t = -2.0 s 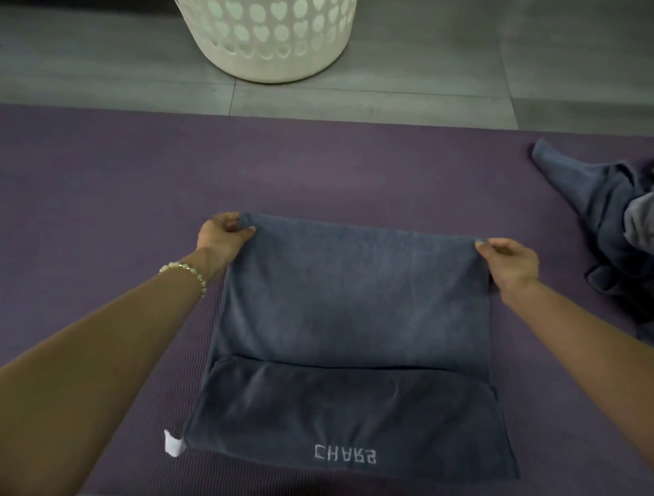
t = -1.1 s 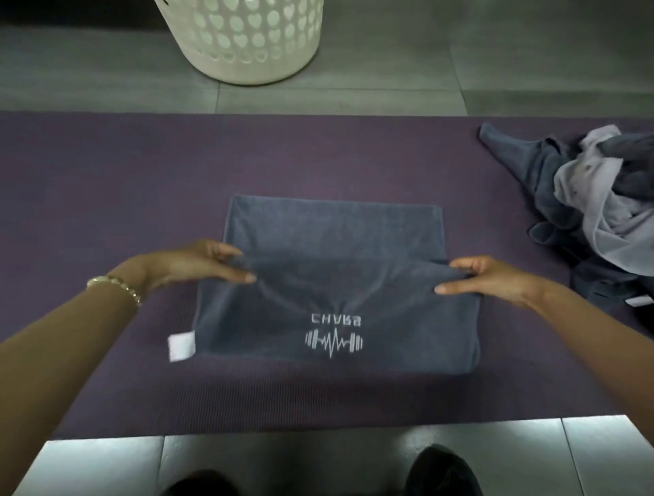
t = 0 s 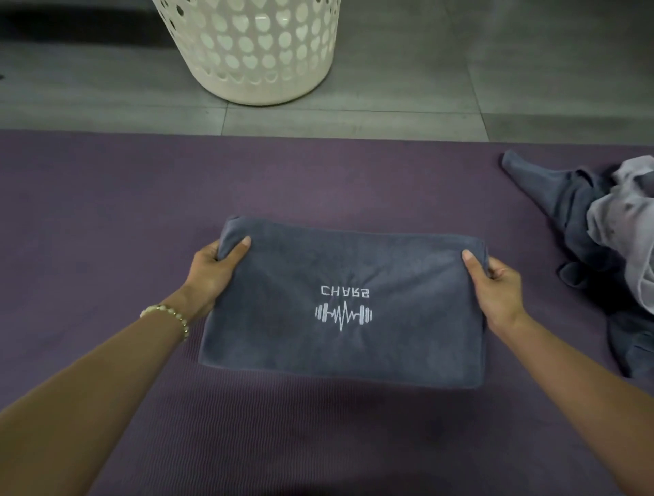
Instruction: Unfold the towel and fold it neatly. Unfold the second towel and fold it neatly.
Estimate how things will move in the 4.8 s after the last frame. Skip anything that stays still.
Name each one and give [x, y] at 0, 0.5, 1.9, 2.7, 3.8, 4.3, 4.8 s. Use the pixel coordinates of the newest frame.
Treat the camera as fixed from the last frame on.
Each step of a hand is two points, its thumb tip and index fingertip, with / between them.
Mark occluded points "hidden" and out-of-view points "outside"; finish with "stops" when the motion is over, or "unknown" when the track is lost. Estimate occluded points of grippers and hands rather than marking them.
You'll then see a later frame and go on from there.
blue-gray towel with white logo: [345, 305] [343, 299] [347, 293] [398, 304] [382, 283] [285, 244] [244, 154]
left hand: [250, 238]/[250, 247] [249, 290]/[235, 311] [289, 294]/[276, 276] [416, 320]/[401, 274] [421, 227]/[413, 220] [210, 200]/[208, 212] [139, 130]/[141, 132]
right hand: [465, 251]/[458, 259] [456, 295]/[459, 315] [421, 319]/[410, 308] [465, 297]/[471, 315] [463, 300]/[486, 315] [349, 256]/[329, 255] [262, 139]/[273, 128]

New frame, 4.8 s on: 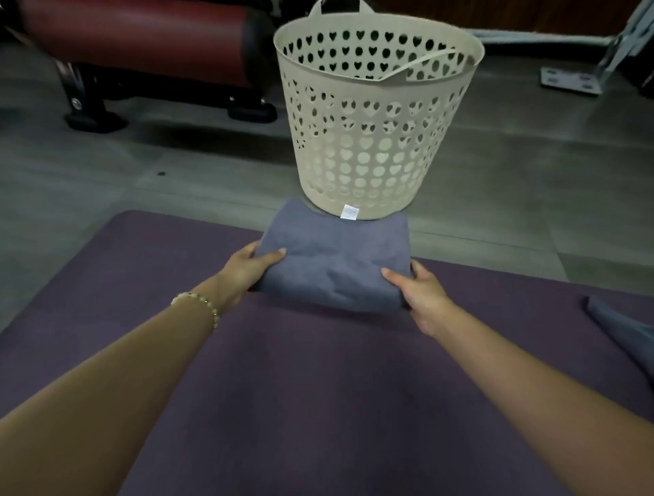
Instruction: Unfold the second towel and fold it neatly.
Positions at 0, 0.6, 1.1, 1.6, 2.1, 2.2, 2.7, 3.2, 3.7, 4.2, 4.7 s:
blue-gray towel with white logo: [335, 258] [330, 295] stops
left hand: [286, 251]/[281, 247] [300, 349]/[298, 334] [577, 402]/[549, 378] outside outside outside outside unknown
right hand: [379, 269]/[386, 259] [471, 366]/[477, 337] outside outside outside outside outside unknown

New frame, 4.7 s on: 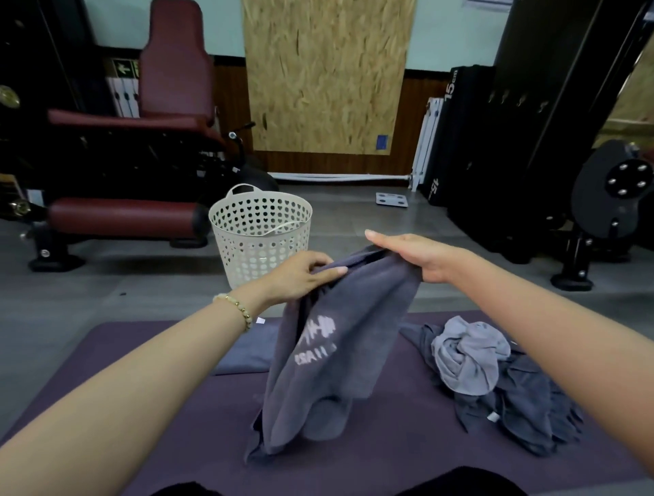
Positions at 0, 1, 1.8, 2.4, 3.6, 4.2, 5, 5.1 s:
blue-gray towel with white logo: [332, 343] [354, 404] [396, 355] [354, 362] [306, 395] [311, 413] [334, 392] [340, 395]
left hand: [343, 268]/[331, 283] [365, 285]/[339, 309] [361, 331]/[350, 339] [323, 324]/[307, 347] [246, 325]/[236, 340] [349, 353]/[344, 342] [374, 330]/[376, 329] [374, 336]/[377, 335]
right hand: [363, 237]/[364, 258] [345, 326]/[357, 339] [380, 219]/[382, 235] [395, 216]/[396, 229] [338, 324]/[342, 328] [376, 376]/[376, 378] [393, 375]/[386, 377] [407, 369]/[397, 372]

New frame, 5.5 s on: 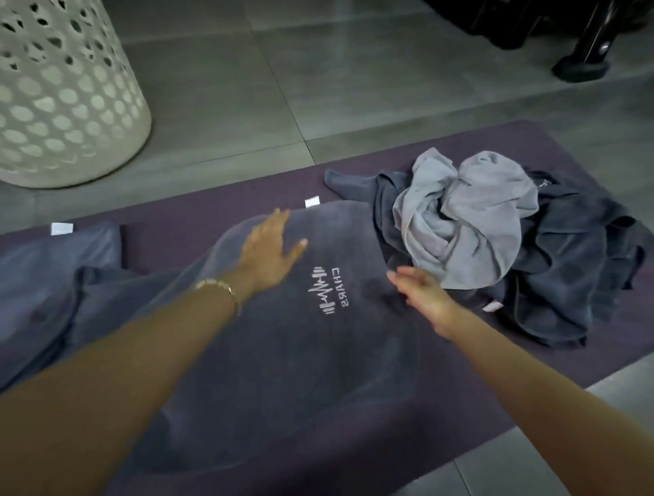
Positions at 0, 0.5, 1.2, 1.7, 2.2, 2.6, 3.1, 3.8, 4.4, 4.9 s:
blue-gray towel with white logo: [240, 343] [225, 333] [238, 343] [239, 340] [239, 340] [230, 335] [206, 330] [158, 352] [91, 387] [157, 356]
left hand: [304, 239]/[283, 210] [332, 334]/[323, 300] [373, 383]/[356, 334] [227, 343]/[219, 315] outside outside outside outside outside outside
right hand: [388, 272]/[391, 271] [387, 359]/[385, 354] [463, 352]/[472, 369] [305, 325]/[314, 302] [96, 378]/[117, 340] outside outside outside outside outside

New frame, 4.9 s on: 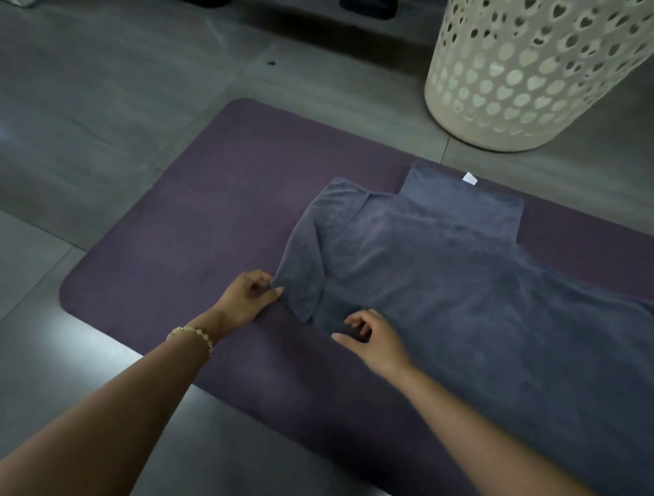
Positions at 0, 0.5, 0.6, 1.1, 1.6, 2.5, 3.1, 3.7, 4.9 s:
blue-gray towel with white logo: [501, 332] [483, 321] [483, 328] [499, 338] [571, 384] [519, 356] [578, 379] [546, 378] [519, 353]
left hand: [279, 288]/[276, 291] [255, 274]/[244, 296] [258, 295]/[243, 324] [310, 308]/[302, 292] [603, 325]/[583, 302] outside outside outside [629, 296]/[615, 333]
right hand: [331, 335]/[343, 325] [334, 333]/[332, 336] [345, 341]/[338, 338] [418, 351]/[414, 330] [633, 408]/[627, 381] outside outside outside outside

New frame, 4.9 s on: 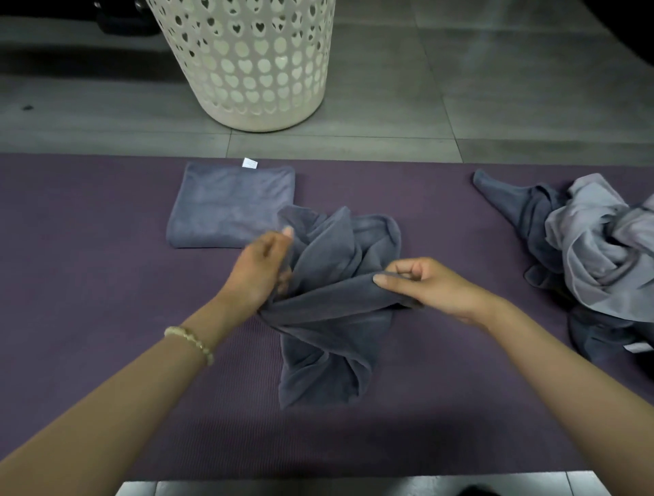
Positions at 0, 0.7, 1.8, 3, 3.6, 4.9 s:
blue-gray towel with white logo: [332, 297] [320, 304] [321, 293] [315, 304] [301, 186] hidden
left hand: [293, 224]/[292, 257] [289, 293]/[276, 318] [307, 224]/[314, 243] [351, 265]/[357, 275] unknown
right hand: [371, 279]/[390, 292] [379, 266]/[377, 267] [332, 239]/[330, 243] [348, 248]/[349, 254] outside unknown

